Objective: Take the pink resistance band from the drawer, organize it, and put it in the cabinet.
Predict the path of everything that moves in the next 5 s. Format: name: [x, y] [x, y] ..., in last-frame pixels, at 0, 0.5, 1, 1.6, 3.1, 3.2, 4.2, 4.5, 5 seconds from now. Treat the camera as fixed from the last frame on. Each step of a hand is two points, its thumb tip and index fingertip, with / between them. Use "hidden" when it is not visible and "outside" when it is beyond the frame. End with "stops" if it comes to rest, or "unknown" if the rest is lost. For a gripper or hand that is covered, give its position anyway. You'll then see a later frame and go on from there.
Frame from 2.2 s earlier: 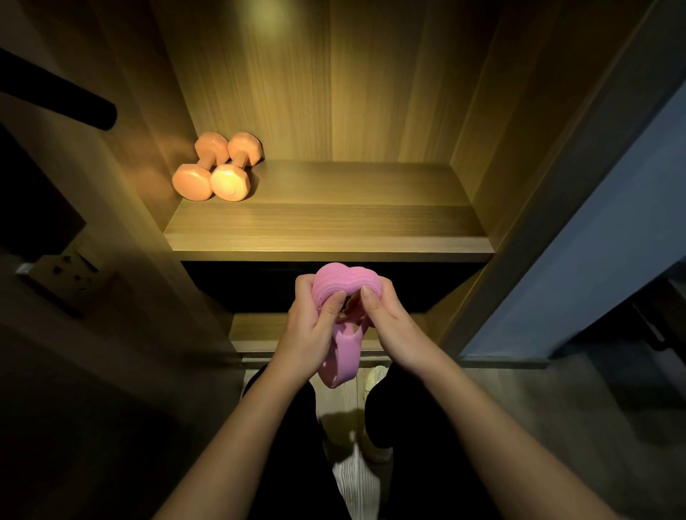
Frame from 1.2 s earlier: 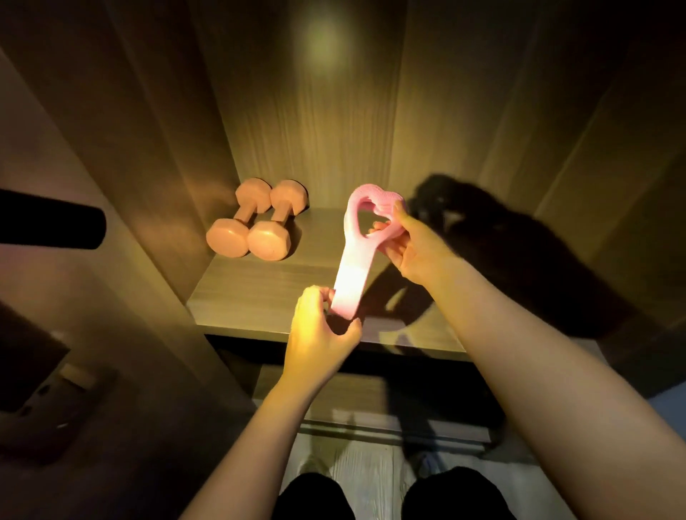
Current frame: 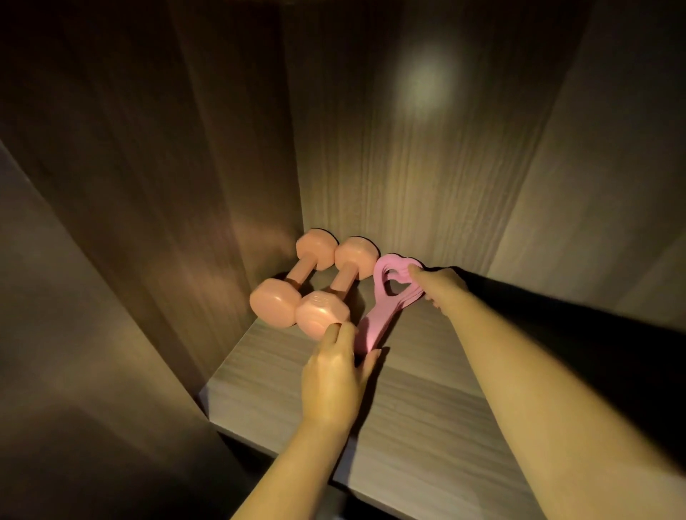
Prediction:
pink resistance band with heart-shaped handles: [387, 302] [385, 306] [383, 306] [383, 306] [381, 309] [380, 310] [381, 309] [380, 309] [373, 307]
left hand: [379, 351]/[361, 340] [372, 355]/[356, 345] [370, 357]/[353, 348] [367, 355]/[350, 347] [368, 357]/[352, 347] [367, 358]/[352, 348] [364, 352]/[350, 344] [357, 349]/[339, 342] [344, 348]/[337, 334]
right hand: [411, 267]/[422, 287] [412, 274]/[415, 285] [414, 274]/[417, 283] [414, 266]/[414, 279] [408, 288]/[422, 287] [410, 289]/[423, 284] [415, 286]/[414, 285] [412, 285]/[414, 284] [403, 283]/[410, 280]

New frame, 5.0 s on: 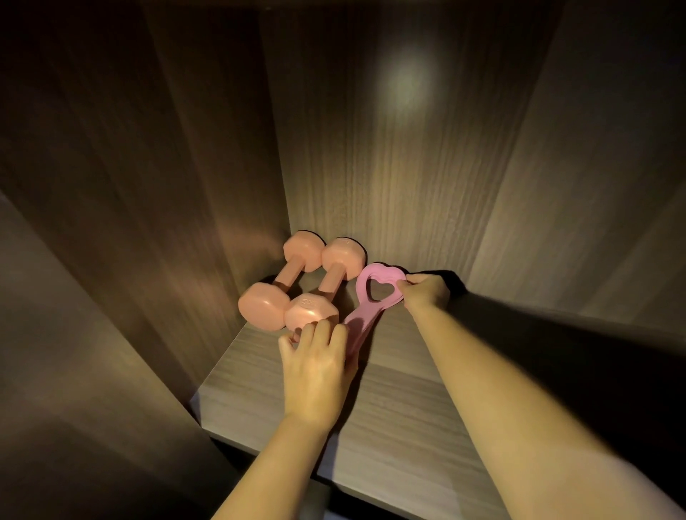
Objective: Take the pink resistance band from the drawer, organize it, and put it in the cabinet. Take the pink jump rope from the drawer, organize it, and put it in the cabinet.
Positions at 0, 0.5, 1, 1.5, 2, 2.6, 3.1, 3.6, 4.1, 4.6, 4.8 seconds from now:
left hand: [346, 353]/[338, 339] [365, 369]/[348, 330] outside/[396, 478] [492, 477]/[430, 368] unknown
right hand: [399, 284]/[406, 280] [421, 309]/[436, 286] outside/[537, 457] [581, 489]/[553, 383] unknown

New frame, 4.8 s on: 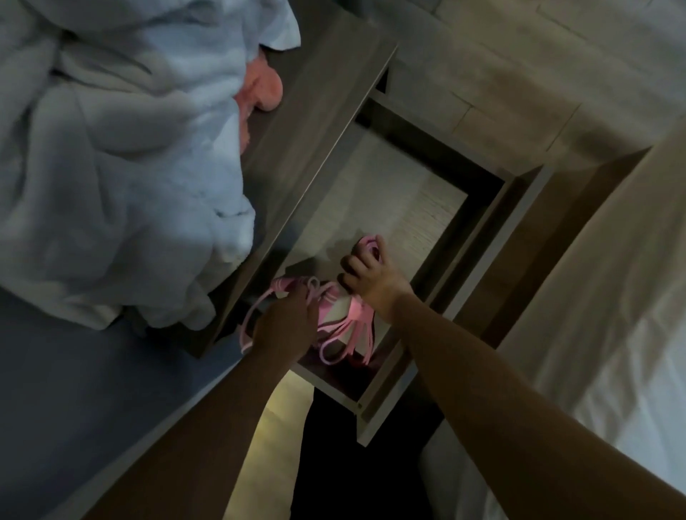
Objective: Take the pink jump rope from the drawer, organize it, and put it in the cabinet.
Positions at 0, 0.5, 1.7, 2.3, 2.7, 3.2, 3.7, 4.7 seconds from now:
folded flat pink resistance band: [360, 306] [373, 301] [376, 259] [364, 257] [328, 229] [320, 227] [387, 310] outside
pink figure-eight rope with foam handles: [289, 300] [298, 313] [235, 375] [215, 367] [210, 358] [211, 367] [218, 455] outside
wooden nightstand drawer: [384, 252] [384, 252] [344, 223] [331, 215] [323, 199] [319, 204] [307, 221] [307, 221]
left hand: [312, 292]/[306, 290] [297, 308]/[294, 317] [211, 376]/[209, 395] [192, 365]/[189, 384] [183, 358]/[179, 378] [186, 363]/[183, 379] [167, 472]/[179, 473] outside
right hand: [391, 304]/[344, 274] [399, 306]/[382, 267] [335, 293]/[342, 289] [311, 274]/[317, 278] [278, 257]/[289, 253] [273, 260]/[287, 253] [374, 375]/[374, 380] outside

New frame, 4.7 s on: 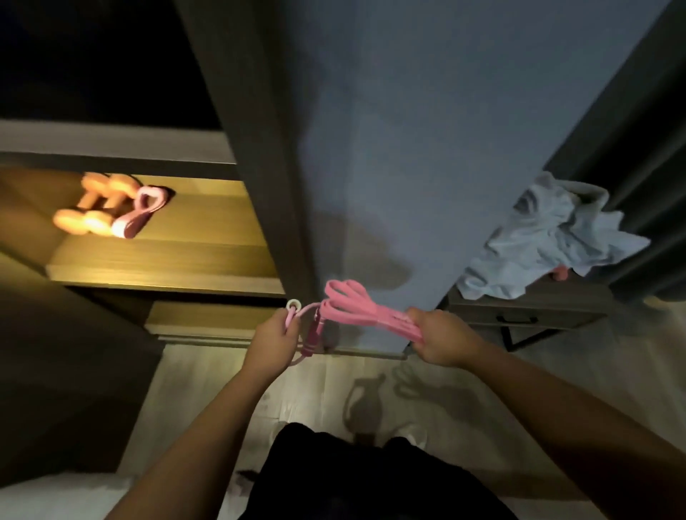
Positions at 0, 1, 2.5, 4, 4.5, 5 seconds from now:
folded flat pink resistance band: [375, 315] [150, 269] [99, 261] [89, 259] stops
pink figure-eight rope with foam handles: [305, 328] [85, 315] [78, 309] [71, 305] [71, 302] [62, 306]
left hand: [295, 314]/[298, 328] [65, 297]/[74, 311] [62, 301]/[66, 309] [57, 296]/[59, 311] [57, 295]/[59, 305] [52, 302]/[53, 311]
right hand: [410, 338]/[408, 322] [170, 284]/[182, 265] [111, 269]/[120, 251] [110, 265]/[113, 250] [115, 265]/[121, 251] [112, 270]/[118, 251]

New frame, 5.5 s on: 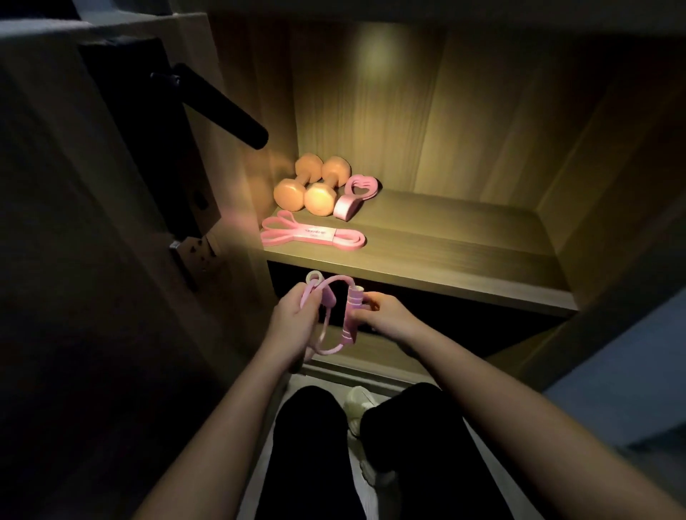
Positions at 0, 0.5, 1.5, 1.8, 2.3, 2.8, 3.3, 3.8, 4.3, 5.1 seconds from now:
pink figure-eight rope with foam handles: [332, 312] [334, 344] [373, 334] [385, 325] [380, 328] [381, 340] [374, 320] [373, 313] [369, 331] [393, 352]
left hand: [318, 288]/[335, 301] [295, 310]/[298, 303] [251, 315]/[258, 322] [271, 307]/[276, 312] [288, 310]/[288, 315] [328, 317]/[329, 319] [288, 312]/[300, 308] [299, 325]/[297, 317] [292, 333]/[290, 330] [378, 348]/[382, 345]
right hand: [347, 316]/[346, 307] [393, 319]/[390, 321] [477, 315]/[478, 322] [493, 321]/[500, 325] [474, 317]/[480, 320] [425, 318]/[426, 316] [468, 327]/[456, 320] [454, 324]/[458, 317] [453, 333]/[451, 335] [381, 342]/[381, 337]

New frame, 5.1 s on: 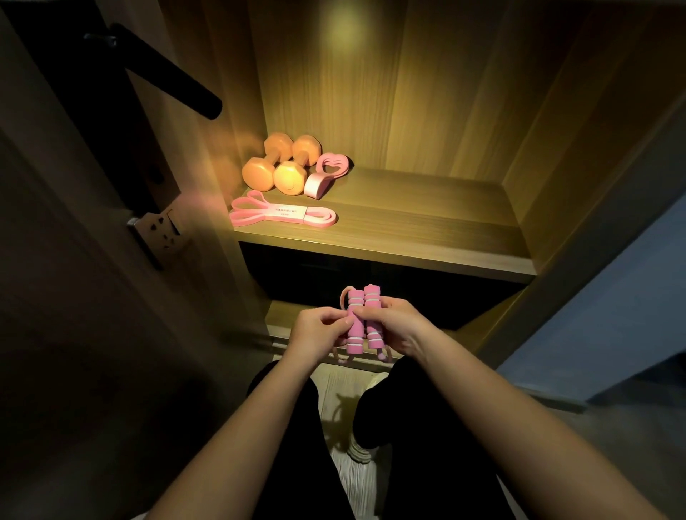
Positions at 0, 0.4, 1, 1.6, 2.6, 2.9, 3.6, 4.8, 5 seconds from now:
pink figure-eight rope with foam handles: [363, 322] [360, 297] [358, 262] [295, 196] [280, 195] [277, 195] [272, 196] [272, 190] [272, 190]
left hand: [349, 318]/[353, 316] [318, 325]/[323, 304] [318, 262]/[319, 253] [261, 178]/[257, 178] [287, 199]/[280, 188] [279, 202]/[261, 201] [276, 216]/[283, 184] [372, 200]/[361, 176] [415, 158]/[401, 144]
right hand: [352, 313]/[353, 309] [374, 280]/[356, 280] [382, 253]/[380, 254] [307, 193]/[313, 196] [298, 208]/[305, 192] [292, 208]/[301, 189] [302, 211]/[310, 194] [405, 222]/[414, 196] [473, 193]/[474, 165]

